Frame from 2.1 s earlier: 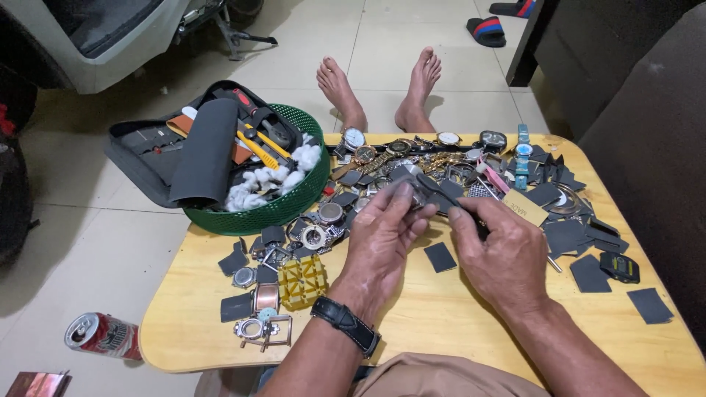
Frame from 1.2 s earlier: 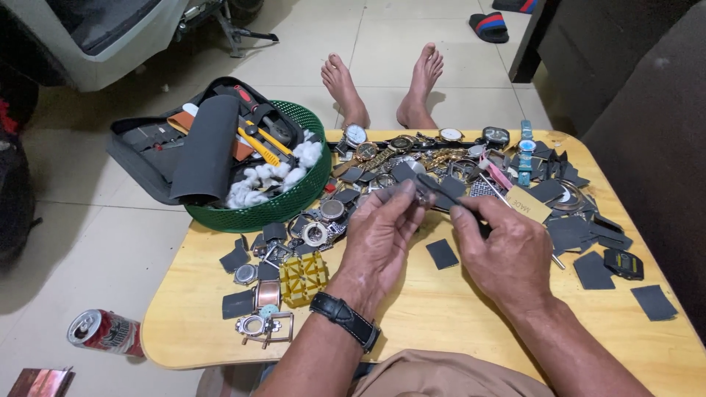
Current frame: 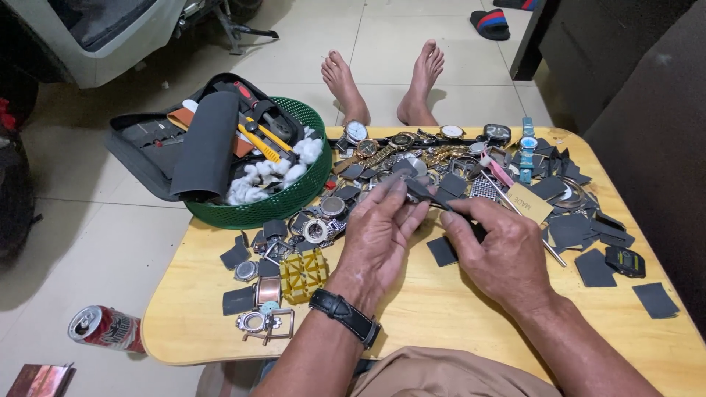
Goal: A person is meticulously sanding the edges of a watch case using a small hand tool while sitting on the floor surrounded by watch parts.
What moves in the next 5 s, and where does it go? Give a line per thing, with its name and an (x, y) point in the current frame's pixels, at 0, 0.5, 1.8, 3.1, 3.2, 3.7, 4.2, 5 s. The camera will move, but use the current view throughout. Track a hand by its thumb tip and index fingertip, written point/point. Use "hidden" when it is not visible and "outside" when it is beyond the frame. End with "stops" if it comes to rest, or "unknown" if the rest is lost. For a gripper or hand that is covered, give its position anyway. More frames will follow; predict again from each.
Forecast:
small silver watch case: (410, 193) (411, 193) (412, 192) (419, 195) (419, 195) (422, 194) stops
blue-handled sanding tool: (452, 210) (454, 207) (454, 207) (458, 206) (458, 206) (466, 207) stops
left hand: (400, 185)/(403, 173) (399, 182)/(403, 173) (397, 191)/(404, 178) (405, 190)/(411, 180) (405, 189)/(410, 178) (409, 190)/(416, 182) (410, 189)/(416, 182) (410, 190)/(409, 188)
right hand: (449, 217)/(445, 208) (450, 214)/(446, 205) (453, 216)/(451, 205) (457, 213)/(454, 204) (457, 216)/(453, 206) (466, 213)/(463, 202) (467, 207)/(462, 200) (470, 214)/(463, 207)

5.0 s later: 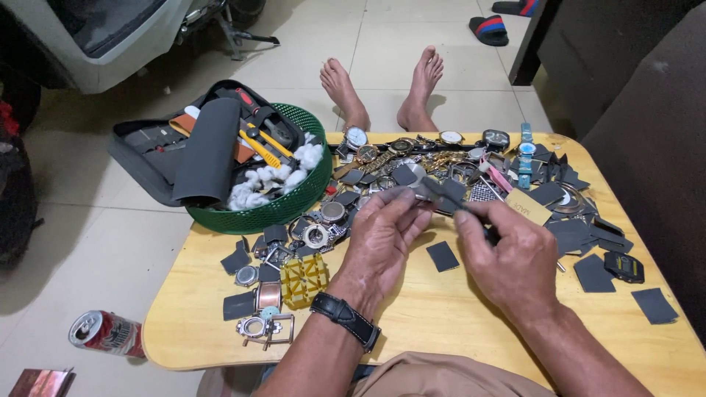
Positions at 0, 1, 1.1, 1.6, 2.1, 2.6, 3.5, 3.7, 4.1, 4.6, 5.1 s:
blue-handled sanding tool: (468, 211) (463, 213) (466, 210) (471, 209) (459, 209) (459, 213) (458, 219) (454, 220) (452, 215) (453, 214) (459, 206)
left hand: (407, 193)/(407, 192) (418, 196)/(417, 185) (416, 194)/(416, 186) (411, 188)/(409, 199) (401, 187)/(401, 196) (401, 187)/(404, 184) (408, 185)/(407, 175) (413, 189)/(414, 181) (404, 185)/(410, 181) (407, 188)/(416, 181) (403, 186)/(411, 190)
right hand: (468, 217)/(461, 210) (463, 219)/(460, 214) (468, 213)/(462, 208) (473, 213)/(468, 206) (460, 217)/(457, 209) (462, 220)/(460, 219) (455, 228)/(451, 222) (450, 225)/(446, 216) (448, 223)/(448, 217) (448, 223)/(450, 221) (458, 210)/(454, 204)

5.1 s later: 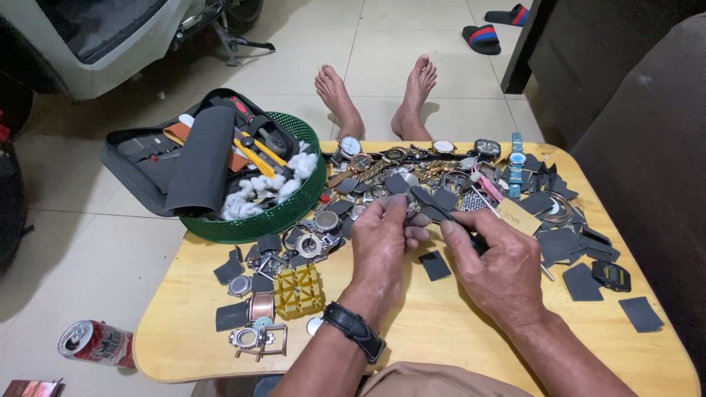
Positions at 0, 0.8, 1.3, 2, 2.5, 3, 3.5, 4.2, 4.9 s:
small silver watch case: (411, 208) (403, 207) (397, 211) (411, 189) hidden hidden hidden hidden hidden
blue-handled sanding tool: (453, 219) (450, 222) (446, 230) (532, 202) (565, 191) (566, 187) (505, 201) (522, 235) (522, 235)
large metal bezel ring: (552, 208) (552, 208) (552, 208) hidden hidden hidden (438, 219) (406, 214) (427, 227)
dark sandpaper square: (435, 265) (435, 265) (435, 265) (435, 265) (435, 265) (435, 265) (435, 265) (431, 268) (434, 217)
left hand: (399, 198)/(407, 201) (387, 205)/(407, 196) (384, 201)/(397, 198) (413, 203)/(412, 180) (423, 202)/(424, 188) (437, 206)/(441, 195) (429, 216)/(432, 214) (404, 192)/(413, 202) (408, 203)/(429, 218)
right hand: (452, 223)/(449, 217) (453, 229)/(450, 222) (445, 235)/(443, 227) (522, 198)/(524, 214) (549, 214)/(563, 220) (545, 202)/(560, 215) (468, 214)/(480, 214) (440, 274)/(445, 267) (441, 211)/(451, 199)

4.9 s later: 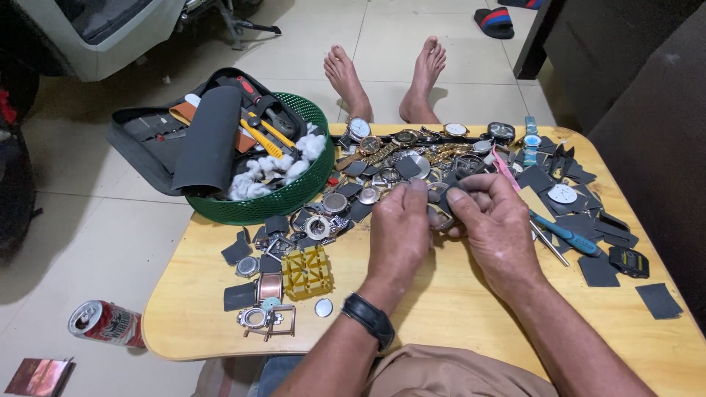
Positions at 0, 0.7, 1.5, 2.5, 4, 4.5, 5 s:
large metal bezel ring: (437, 208) (438, 211) (444, 215) (440, 211) (451, 195) (462, 201) (456, 198)
dark sandpaper square: (445, 198) (445, 197) (449, 193) (451, 201) (474, 193) (455, 186) (455, 184)
left hand: (418, 184)/(438, 200) (419, 192)/(430, 199) (425, 195)/(432, 204) (415, 190)/(423, 198) (467, 204)/(456, 191) (464, 208)/(464, 214) (444, 202)/(450, 208)
right hand: (451, 193)/(461, 182) (457, 189)/(457, 172) (460, 186)/(467, 170) (450, 202)/(454, 185) (481, 182)/(474, 174) (476, 180)/(470, 175) (460, 182)/(460, 173)

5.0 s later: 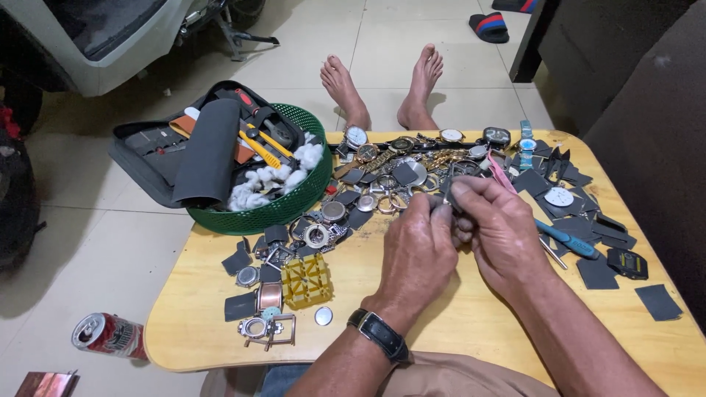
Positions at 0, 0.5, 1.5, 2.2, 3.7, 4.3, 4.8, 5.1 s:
large metal bezel ring: (450, 203) (448, 206) (435, 207) (444, 217) (447, 225) (449, 217) (443, 219) (444, 209)
dark sandpaper square: (448, 189) (455, 195) (439, 201) (445, 202) (446, 203) (453, 203) (445, 206) (459, 199)
left hand: (438, 207)/(445, 212) (444, 218)/(449, 215) (411, 202)/(420, 200) (422, 202)/(431, 207) (429, 201)/(437, 204) (430, 206)/(437, 202) (424, 203)/(433, 202) (425, 210)/(430, 202)

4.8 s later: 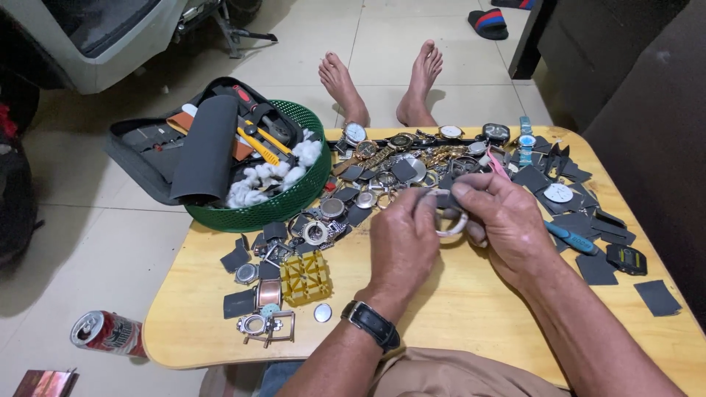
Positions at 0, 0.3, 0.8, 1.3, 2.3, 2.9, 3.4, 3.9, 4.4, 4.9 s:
large metal bezel ring: (446, 214) (446, 204) (446, 217) (451, 212) (443, 212) (442, 212) (434, 204) (447, 216) (447, 210) (443, 214)
dark sandpaper square: (448, 201) (462, 194) (444, 201) (446, 197) (446, 202) (442, 201) (441, 199) (447, 203) (460, 190) (452, 207)
left hand: (427, 198)/(435, 197) (428, 205)/(432, 197) (426, 202)/(435, 197) (432, 209)/(441, 196) (424, 206)/(430, 195) (420, 202)/(429, 190) (420, 198)/(424, 186) (425, 205)/(436, 196) stops
right hand: (460, 185)/(460, 178) (467, 182)/(469, 170) (450, 187)/(454, 186) (454, 183)/(461, 197) (448, 190)/(453, 187) (449, 191)/(455, 187) (447, 203)/(458, 181) (451, 194)/(461, 180) (464, 177)/(464, 174) (450, 200)/(455, 185)

